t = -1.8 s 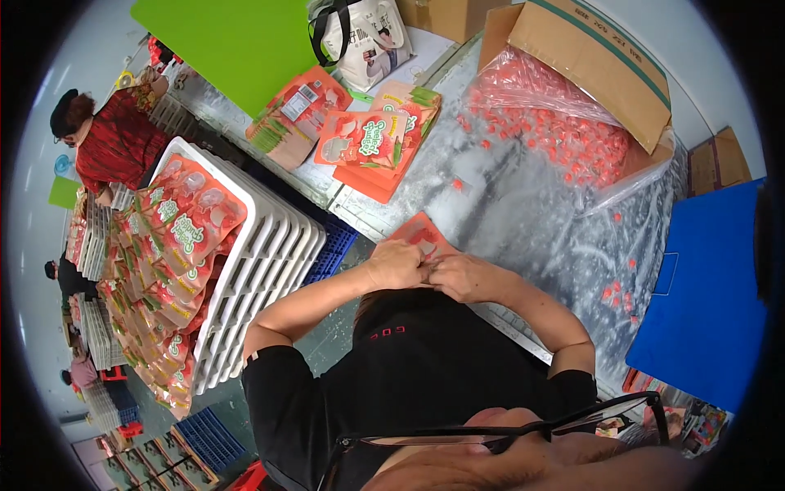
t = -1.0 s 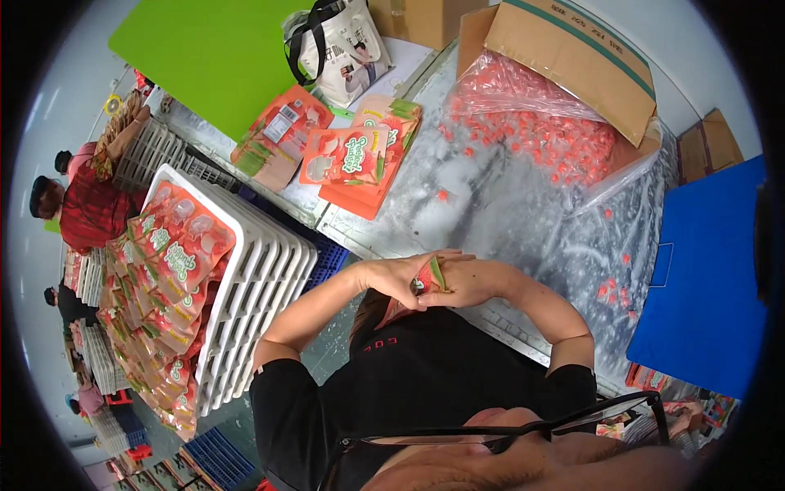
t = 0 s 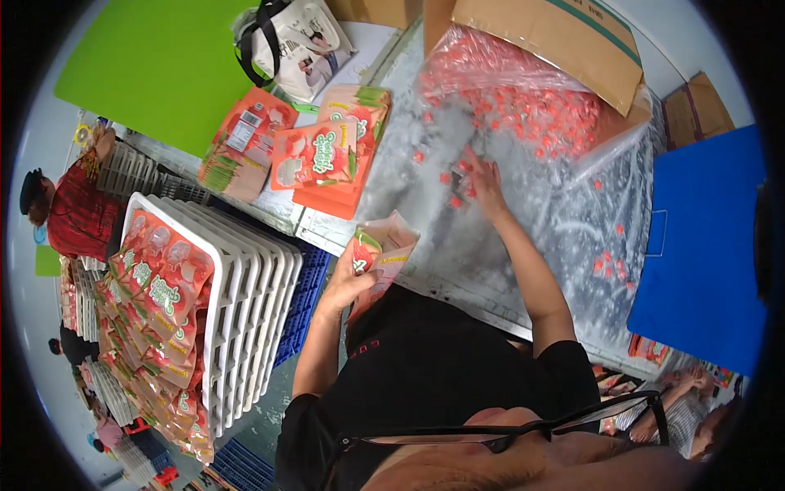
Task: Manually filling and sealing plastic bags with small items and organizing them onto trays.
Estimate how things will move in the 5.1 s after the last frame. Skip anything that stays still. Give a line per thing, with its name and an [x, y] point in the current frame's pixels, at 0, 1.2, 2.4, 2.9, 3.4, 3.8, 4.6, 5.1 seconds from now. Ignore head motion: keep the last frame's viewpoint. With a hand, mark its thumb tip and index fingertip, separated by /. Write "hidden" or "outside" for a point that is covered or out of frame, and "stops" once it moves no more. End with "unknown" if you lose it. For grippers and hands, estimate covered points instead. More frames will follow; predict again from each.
red printed candy pouch: [378, 260] [380, 269] [372, 270] [371, 265] [384, 247] [393, 238] [402, 229] [382, 239]
handful of red wrapped candies: [461, 182] [461, 195] [461, 195] [450, 218] [464, 210] [422, 220] hidden hidden
left hand: [376, 278]/[373, 239] [379, 284]/[377, 243] [370, 286]/[366, 243] [369, 285]/[365, 242] [398, 267]/[394, 224] [420, 262]/[402, 213] [417, 246]/[379, 204] [399, 259]/[358, 219]
right hand: [462, 179]/[463, 155] [520, 227]/[521, 220] [470, 176]/[455, 160] [438, 230]/[428, 202] [445, 215]/[447, 211] [421, 204]/[419, 202] [451, 177]/[434, 165] [454, 158]/[457, 135]

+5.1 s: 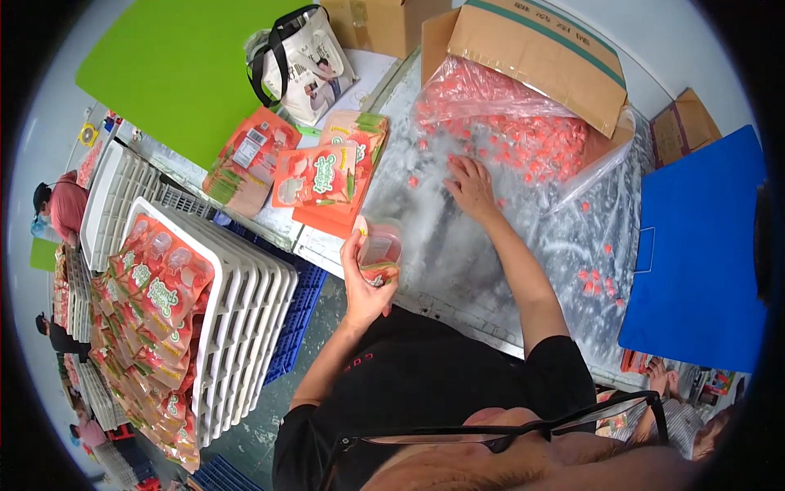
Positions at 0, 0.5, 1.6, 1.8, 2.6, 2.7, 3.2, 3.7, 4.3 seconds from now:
red printed candy pouch: [378, 254] [378, 259] [386, 251] [389, 248] [395, 248] [394, 243] [394, 244] [388, 250] [384, 257]
handful of red wrapped candies: [464, 172] [459, 198] [455, 216] [465, 213] [420, 228] [419, 228] hidden hidden hidden
handful of red wrapped candies: hidden hidden hidden hidden hidden hidden [488, 153] [463, 201] [457, 208]
left hand: [393, 274]/[355, 233] [392, 279]/[358, 238] [398, 277]/[365, 230] [399, 273]/[369, 226] [421, 269]/[397, 220] [417, 267]/[392, 219] [402, 264]/[372, 222] [399, 274]/[369, 230] [392, 278]/[365, 234]
right hand: [449, 181]/[452, 160] [481, 207]/[489, 182] [443, 222]/[446, 210] [454, 213]/[460, 211] [416, 209]/[416, 204] [421, 210]/[416, 205] [466, 157]/[481, 138] [493, 183]/[480, 170] [485, 212]/[482, 191]

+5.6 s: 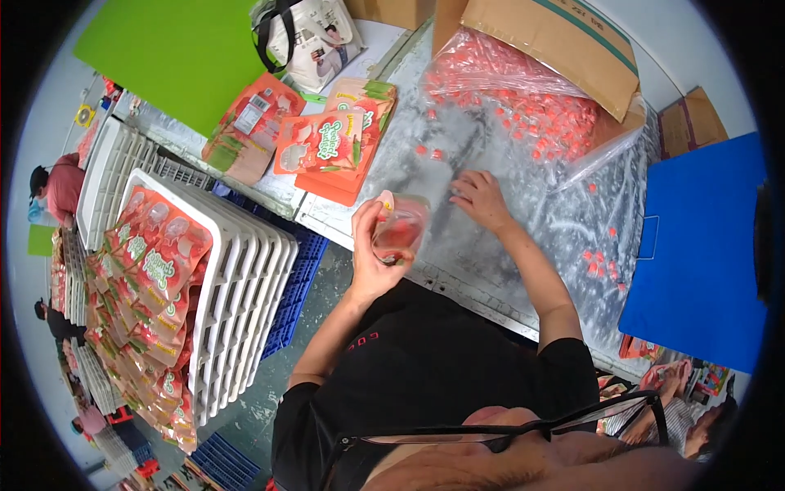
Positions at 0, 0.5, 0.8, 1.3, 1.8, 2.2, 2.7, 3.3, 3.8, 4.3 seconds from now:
red printed candy pouch: [399, 228] [421, 216] [425, 209] [406, 202] [414, 229] [424, 233] [423, 240] [420, 240] [415, 236] [410, 251]
left hand: [408, 251]/[379, 203] [434, 239]/[403, 193] [438, 233]/[406, 187] [443, 228]/[376, 187] [416, 260]/[420, 221] [421, 252]/[414, 248] [418, 248]/[421, 251] [409, 241]/[416, 227] [390, 235]/[401, 232] [395, 229]/[401, 222]
right hand: [455, 199]/[455, 185] [499, 160]/[489, 161] [471, 177]/[455, 184] [430, 229]/[426, 213] [437, 259]/[423, 236] [447, 269]/[435, 259] [449, 264]/[448, 258] [451, 248]/[452, 247] [441, 222]/[438, 213] [426, 225]/[420, 220]

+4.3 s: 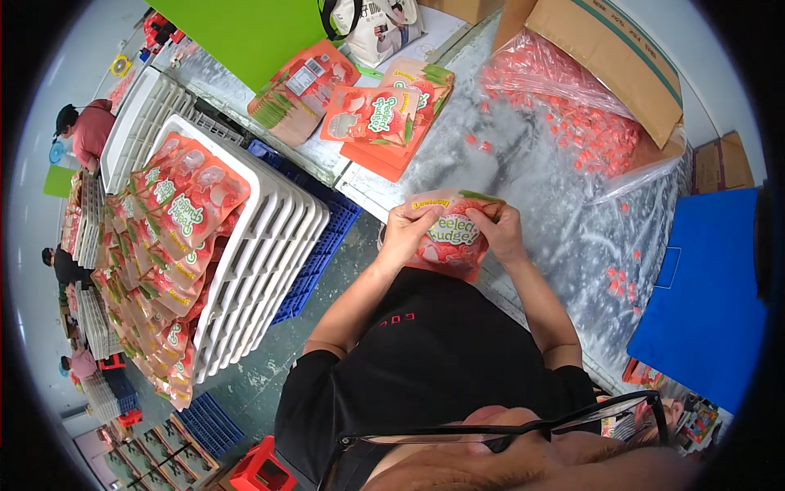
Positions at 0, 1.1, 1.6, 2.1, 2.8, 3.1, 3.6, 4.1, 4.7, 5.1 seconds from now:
red printed candy pouch: [450, 234] [339, 177] [146, 182] [168, 145] [154, 157] stops
red printed candy pouch: [370, 115] [370, 115] [370, 115] [370, 115] [365, 114] [363, 125] [383, 222] [387, 213] [399, 248] [408, 219]
left hand: [438, 211]/[444, 205] [286, 153]/[309, 142] [141, 160]/[120, 184] [195, 129]/[178, 127] [411, 121]/[396, 116] [394, 131]/[388, 136] [433, 197]/[429, 189] [448, 210]/[446, 194] [435, 264]/[439, 260] [435, 243]/[425, 238]
right hand: [468, 212]/[463, 206] [440, 140]/[420, 127] [469, 183]/[463, 185] [454, 208]/[452, 210] [453, 203]/[447, 202] [454, 196]/[451, 188] [447, 217]/[437, 197] [451, 229]/[454, 225] [452, 265]/[455, 263] [433, 282]/[423, 258]

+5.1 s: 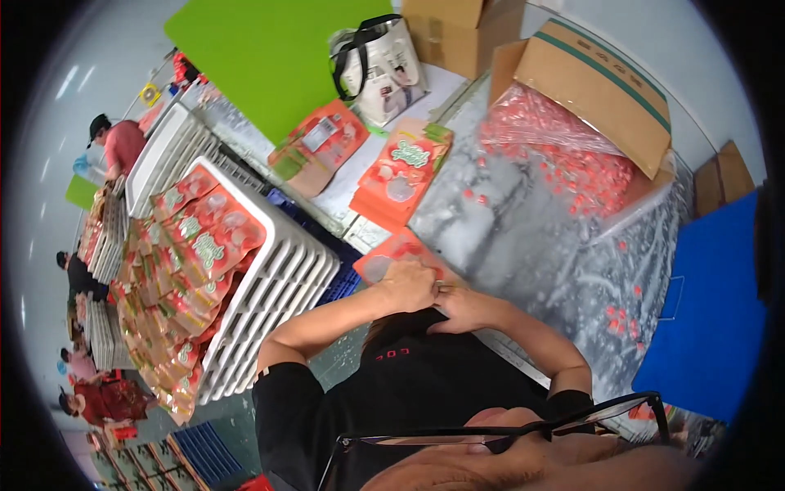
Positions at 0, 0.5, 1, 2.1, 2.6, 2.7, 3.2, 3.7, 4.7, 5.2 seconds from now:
red printed candy pouch: [405, 268] [454, 292] [458, 285] [438, 287] [422, 309] [418, 310] [407, 306] [397, 304] [410, 270] [415, 267]
handful of red wrapped candies: hidden hidden hidden hidden [481, 222] [480, 236] [469, 245] [469, 245] [469, 259] [454, 255]
left hand: [432, 291]/[424, 287] [440, 308]/[471, 261] [455, 297]/[478, 273] [435, 299]/[451, 265] [420, 325]/[438, 285] [416, 323]/[433, 285] [402, 323]/[416, 279] [392, 319]/[406, 278] [410, 294]/[412, 250] [433, 289]/[429, 243]
right hand: [431, 327]/[422, 305] [433, 316]/[424, 305] [498, 239]/[486, 242] [523, 172]/[531, 154] [458, 238]/[459, 214] [466, 254]/[469, 226] [494, 244]/[497, 217] [498, 236]/[494, 220] [459, 264]/[461, 257] [451, 246]/[447, 243]

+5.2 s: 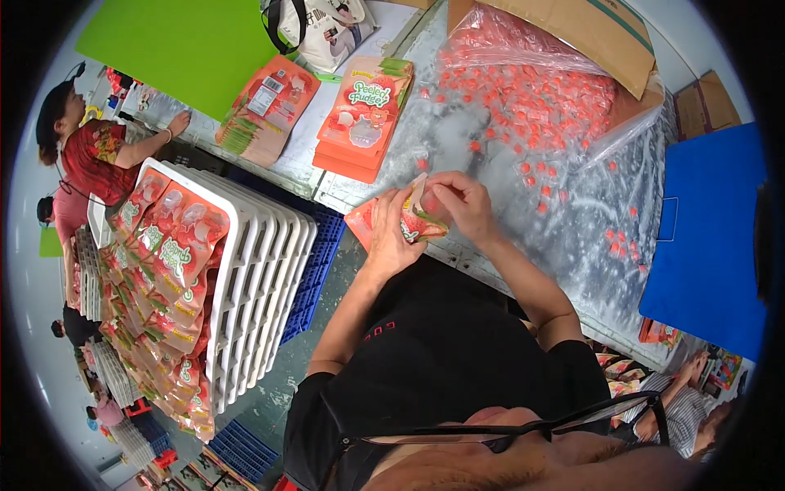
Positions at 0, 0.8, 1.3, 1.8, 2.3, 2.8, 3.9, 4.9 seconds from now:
red printed candy pouch: [399, 217] [421, 210] [423, 202] [430, 210] [390, 211] [402, 212] [401, 214] [425, 213]
handful of red wrapped candies: hidden hidden [542, 180] [542, 180] [542, 180] [544, 183] [517, 209] [499, 185]
left hand: [422, 236]/[409, 187] [439, 236]/[413, 189] [439, 224]/[411, 182] [428, 229]/[414, 186] [403, 223]/[367, 189] [413, 229]/[386, 191] [415, 232]/[390, 194] [434, 231]/[423, 187]
right hand: [435, 187]/[429, 184] [466, 163]/[461, 156] [429, 240]/[428, 233] [479, 150]/[479, 143] [550, 208]/[553, 198] [553, 199]/[564, 187] [555, 178]/[540, 174] [499, 168]/[493, 168]

